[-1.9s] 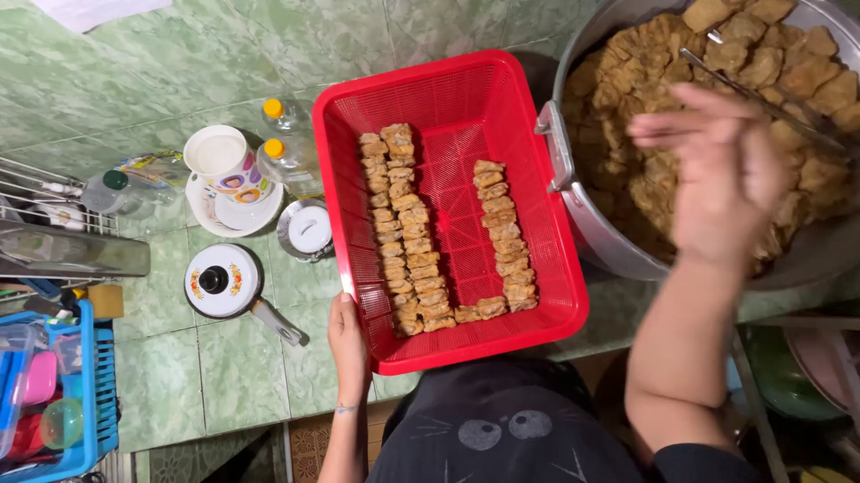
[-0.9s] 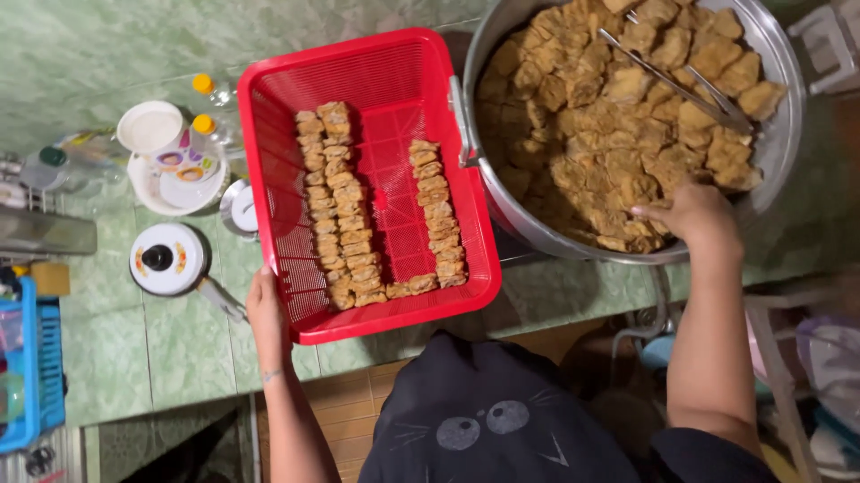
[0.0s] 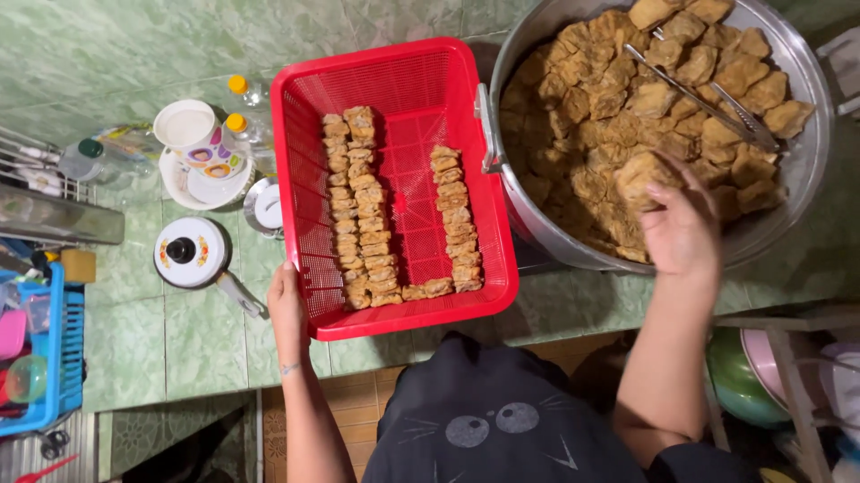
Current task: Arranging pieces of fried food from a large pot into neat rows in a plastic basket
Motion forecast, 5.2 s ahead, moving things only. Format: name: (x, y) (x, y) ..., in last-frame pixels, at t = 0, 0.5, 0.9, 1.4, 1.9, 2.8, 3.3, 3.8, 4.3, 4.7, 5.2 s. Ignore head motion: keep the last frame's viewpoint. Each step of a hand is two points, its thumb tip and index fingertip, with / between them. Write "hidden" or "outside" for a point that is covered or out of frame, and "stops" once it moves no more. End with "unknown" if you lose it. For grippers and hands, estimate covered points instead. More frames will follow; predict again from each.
golden fried tofu piece: (648, 178) (530, 185) (476, 198) (472, 197) (457, 190) (431, 133) hidden hidden hidden (440, 138) (440, 138)
left hand: (287, 263)/(297, 284) (283, 262)/(297, 258) (284, 259)/(297, 254) (284, 261)/(296, 253) (284, 262)/(295, 253) (285, 264)/(294, 256) (287, 268)/(295, 261) (285, 264)/(294, 255) (285, 264)/(294, 255) (285, 264)/(294, 255) (284, 264)/(301, 269)
right hand: (651, 189)/(656, 154) (545, 185)/(527, 177) (484, 188)/(461, 169) (459, 214)/(492, 162) (452, 205)/(469, 171) (435, 140)/(422, 125) (436, 148)/(435, 141) (428, 146)/(429, 151) (412, 136)/(417, 118) (382, 187)/(375, 166) (721, 196)/(737, 181)

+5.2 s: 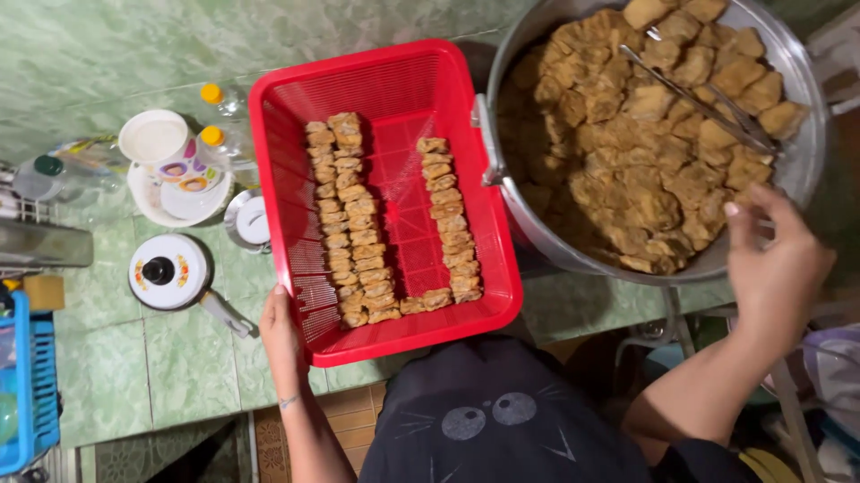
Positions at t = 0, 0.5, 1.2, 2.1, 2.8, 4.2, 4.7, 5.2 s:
pale flat fried tofu piece: (649, 103) (649, 103) (649, 103) (651, 96) (515, 187) (471, 175) (382, 126) (423, 122)
square fried tofu piece: hidden (659, 202) (655, 195) (647, 181) hidden hidden hidden hidden
left hand: (279, 289)/(298, 292) (284, 288)/(297, 303) (283, 285)/(295, 304) (285, 285)/(299, 301) (281, 289)/(291, 281) stops
right hand: (735, 206)/(750, 190) (648, 203)/(650, 190) (666, 207)/(659, 171) (640, 98)/(652, 83) (515, 201)/(530, 169) (485, 190)/(488, 169) (394, 134)/(385, 125) (422, 111)/(425, 115)

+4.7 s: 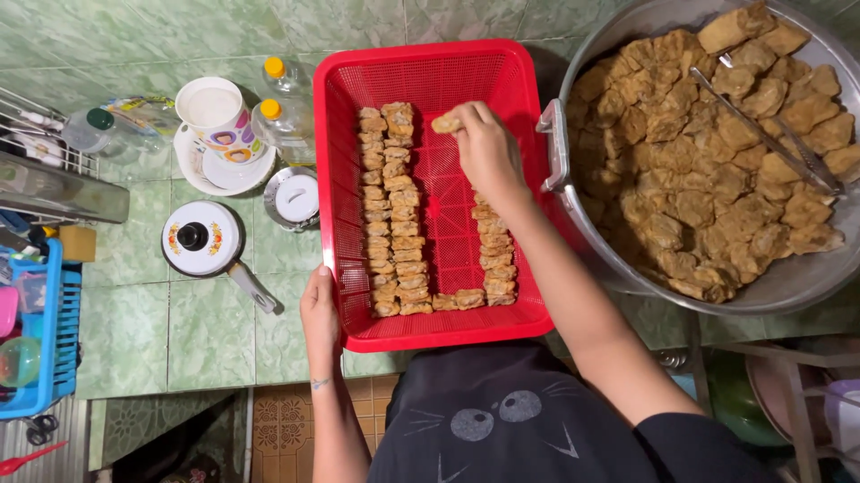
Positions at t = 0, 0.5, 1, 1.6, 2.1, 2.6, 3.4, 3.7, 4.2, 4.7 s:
pale flat fried tofu piece: (449, 123) (475, 124) hidden hidden hidden (487, 139) stops
plump fried tofu piece: hidden hidden hidden hidden hidden hidden hidden hidden (734, 265) (749, 219)
left hand: (323, 268)/(332, 256) (326, 269)/(332, 259) (323, 265)/(330, 255) (323, 268)/(332, 256) (323, 269)/(332, 259) (325, 268)/(335, 259) (328, 274)/(340, 291) stops
right hand: (459, 132)/(453, 122) (477, 113)/(478, 117) (463, 130)/(471, 120) (469, 139)/(470, 144) (463, 139)/(464, 139) (481, 259)/(475, 237) (721, 267)/(735, 285) (697, 271)/(720, 280) (724, 263)/(725, 265) (758, 227)/(758, 197)

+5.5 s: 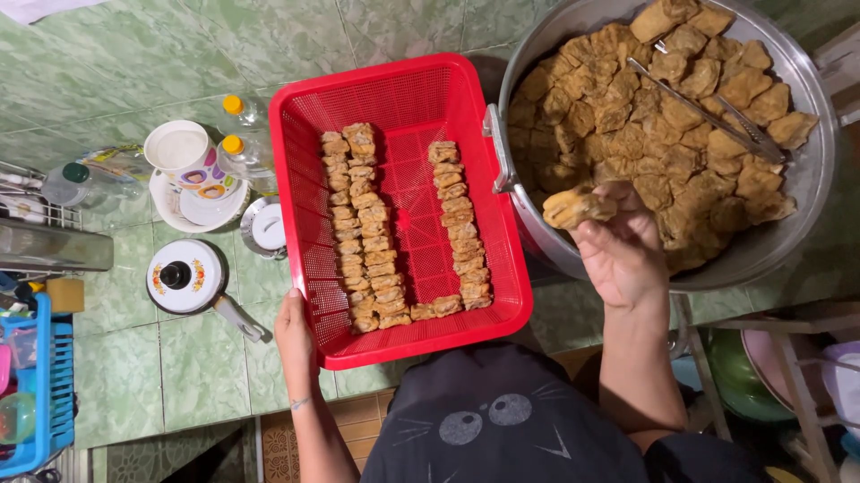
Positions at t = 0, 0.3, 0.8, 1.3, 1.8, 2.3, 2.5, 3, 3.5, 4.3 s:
plump fried tofu piece: (578, 207) (572, 220) (570, 218) (561, 217) (401, 138) (428, 121) hidden hidden hidden (444, 135)
left hand: (293, 292)/(308, 290) (293, 294)/(307, 291) (294, 294)/(307, 290) (296, 292)/(308, 286) (296, 291)/(306, 281) (296, 289)/(304, 280) (295, 283)/(303, 273) (293, 283)/(303, 273) (294, 284)/(304, 274) (297, 289)/(308, 281)
right hand: (589, 226)/(598, 198) (561, 239)/(594, 213) (586, 232)/(585, 209) (583, 228)/(562, 223) (409, 154)/(401, 121) (427, 127)/(426, 119) (434, 133)/(439, 129) (425, 133)/(432, 136) (431, 132)/(437, 125) (452, 191)/(437, 164)

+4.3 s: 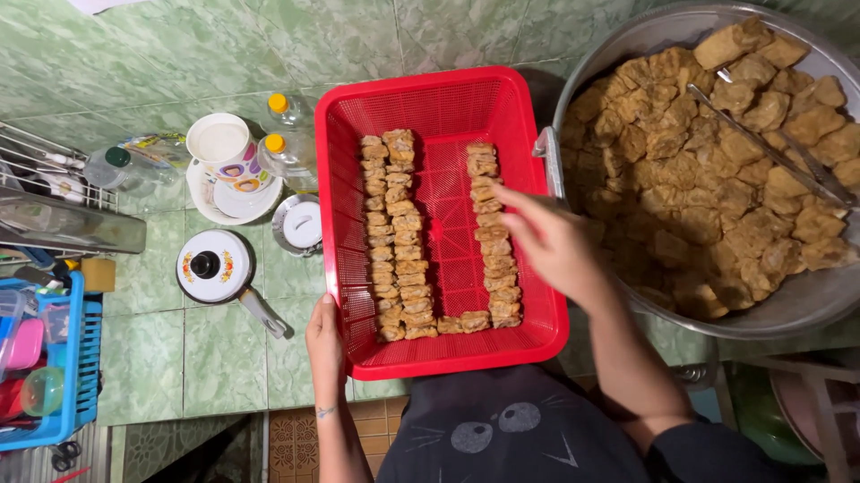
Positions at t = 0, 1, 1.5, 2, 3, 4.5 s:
golden square fried tofu piece: hidden (679, 250) (694, 238) (697, 248) (601, 226) (482, 135)
left hand: (328, 298)/(338, 290) (330, 300)/(334, 326) (330, 300)/(341, 321) (329, 301)/(337, 323) (328, 303)/(343, 306) (326, 297)/(333, 289)
right hand: (504, 222)/(491, 193) (662, 268)/(681, 236) (692, 247)/(702, 228) (702, 272)/(698, 252) (594, 243)/(616, 206) (434, 164)/(429, 149)

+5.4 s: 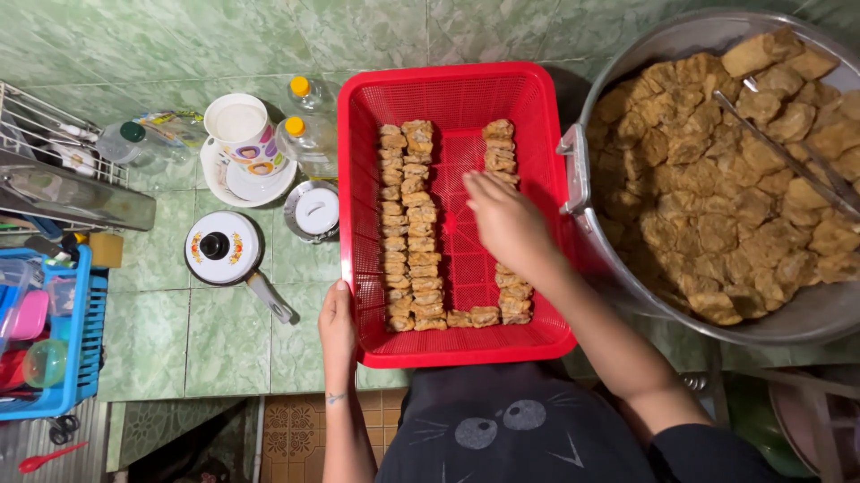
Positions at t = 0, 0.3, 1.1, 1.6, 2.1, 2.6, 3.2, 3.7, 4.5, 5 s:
chunky fried tofu piece: (781, 82) (781, 82) (781, 82) (786, 86) (802, 84) (597, 240) (546, 243) (466, 272) (462, 295) (458, 301)
left hand: (341, 284)/(352, 276) (333, 289)/(354, 286) (344, 303)/(351, 289) (327, 309)/(334, 293) (311, 321)/(307, 305) (338, 299)/(336, 285) (339, 299)/(347, 286) stops
right hand: (470, 207)/(463, 181) (744, 252)/(747, 234) (832, 233)/(844, 217) (768, 130)/(749, 98) (821, 94)/(820, 83) (623, 247)/(610, 218) (563, 257)/(549, 211) (469, 274)/(467, 277) (470, 289)/(463, 291) (464, 290)/(455, 296)

